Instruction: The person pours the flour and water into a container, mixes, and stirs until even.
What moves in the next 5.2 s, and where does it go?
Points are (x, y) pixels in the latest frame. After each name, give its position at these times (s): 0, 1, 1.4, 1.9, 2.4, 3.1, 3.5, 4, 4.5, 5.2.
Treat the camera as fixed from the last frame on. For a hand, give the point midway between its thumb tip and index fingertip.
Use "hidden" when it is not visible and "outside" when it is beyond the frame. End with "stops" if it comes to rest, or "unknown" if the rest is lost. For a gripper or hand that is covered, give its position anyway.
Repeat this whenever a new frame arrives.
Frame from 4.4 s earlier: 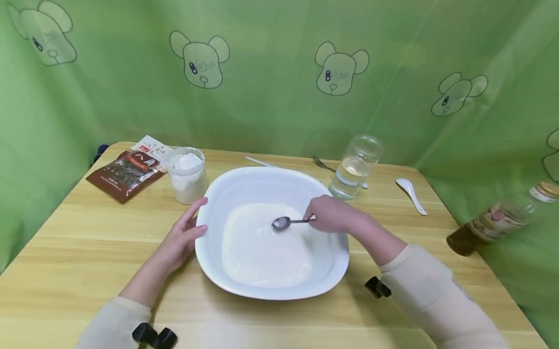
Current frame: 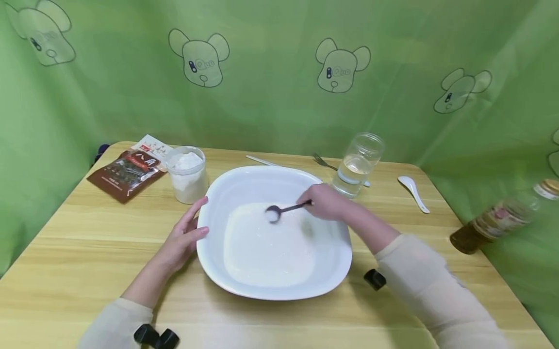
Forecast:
dark metal spoon: (287, 209) (261, 212) (300, 233) (260, 216) (300, 215) (295, 231) (264, 216) (305, 213) (265, 236) (264, 222)
right hand: (313, 208) (292, 209) (325, 219) (291, 214) (325, 210) (320, 221) (296, 211) (329, 208) (300, 228) (298, 216)

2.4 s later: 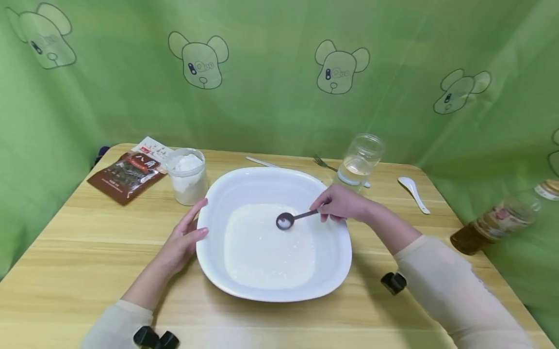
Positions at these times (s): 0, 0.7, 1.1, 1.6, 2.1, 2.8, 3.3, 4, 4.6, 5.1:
dark metal spoon: (300, 216) (295, 233) (264, 218) (305, 214) (265, 238) (263, 223) (301, 209) (308, 237) (253, 233) (311, 216)
right hand: (325, 211) (320, 222) (296, 213) (329, 209) (300, 229) (297, 217) (326, 205) (333, 228) (288, 228) (338, 212)

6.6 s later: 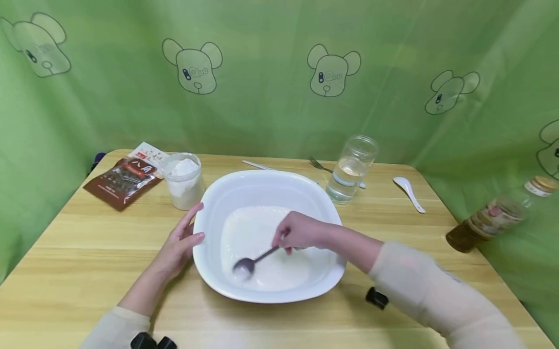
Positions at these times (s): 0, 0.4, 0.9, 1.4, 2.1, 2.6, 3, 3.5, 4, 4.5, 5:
dark metal spoon: (260, 257) (304, 215) (261, 246) (290, 211) (307, 238) (256, 242) (303, 222) (253, 249) (292, 212) (267, 261) (287, 209)
right hand: (293, 241) (329, 209) (295, 235) (316, 209) (332, 228) (291, 234) (326, 219) (286, 239) (317, 209) (298, 244) (315, 208)

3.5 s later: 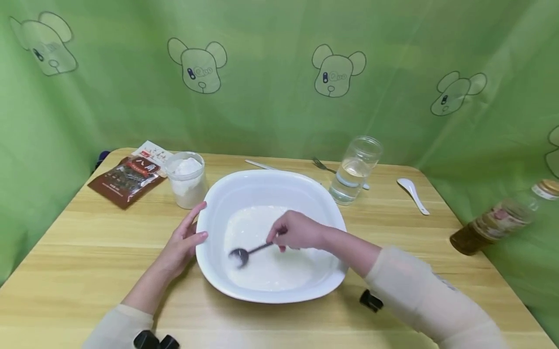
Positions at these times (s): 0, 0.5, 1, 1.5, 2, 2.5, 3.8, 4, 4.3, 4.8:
dark metal spoon: (256, 249) (295, 213) (270, 261) (290, 210) (300, 219) (276, 265) (313, 221) (287, 205) (252, 234) (314, 221)
right hand: (289, 239) (320, 210) (301, 245) (319, 209) (325, 215) (308, 248) (336, 214) (311, 205) (285, 230) (338, 213)

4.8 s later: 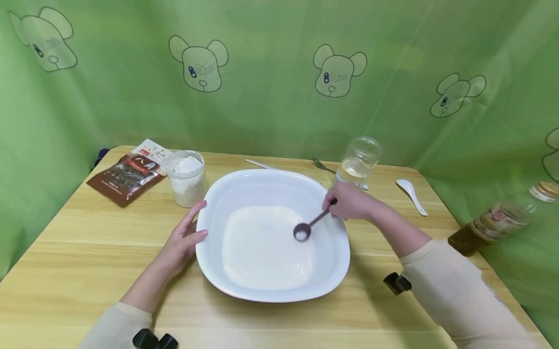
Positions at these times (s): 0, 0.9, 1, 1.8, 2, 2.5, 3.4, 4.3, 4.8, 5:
dark metal spoon: (314, 221) (318, 235) (316, 221) (292, 261) (315, 232) (253, 235) (258, 217) (274, 206) (293, 246) (307, 215)
right hand: (338, 213) (341, 222) (340, 211) (323, 242) (341, 218) (288, 228) (291, 216) (304, 203) (322, 233) (332, 212)

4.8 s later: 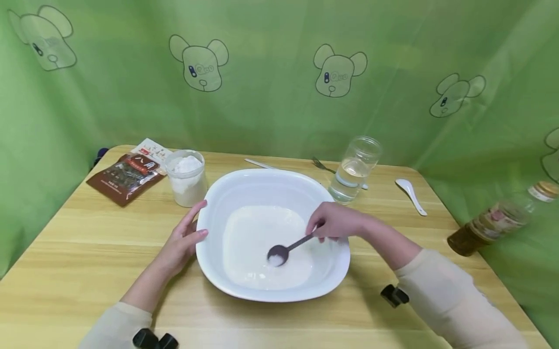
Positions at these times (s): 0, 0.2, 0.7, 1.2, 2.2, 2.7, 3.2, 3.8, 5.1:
dark metal spoon: (293, 245) (307, 215) (257, 239) (312, 225) (317, 224) (256, 223) (310, 228) (258, 247) (310, 250)
right hand: (322, 232) (332, 212) (292, 233) (337, 216) (339, 220) (287, 225) (335, 225) (292, 238) (334, 235)

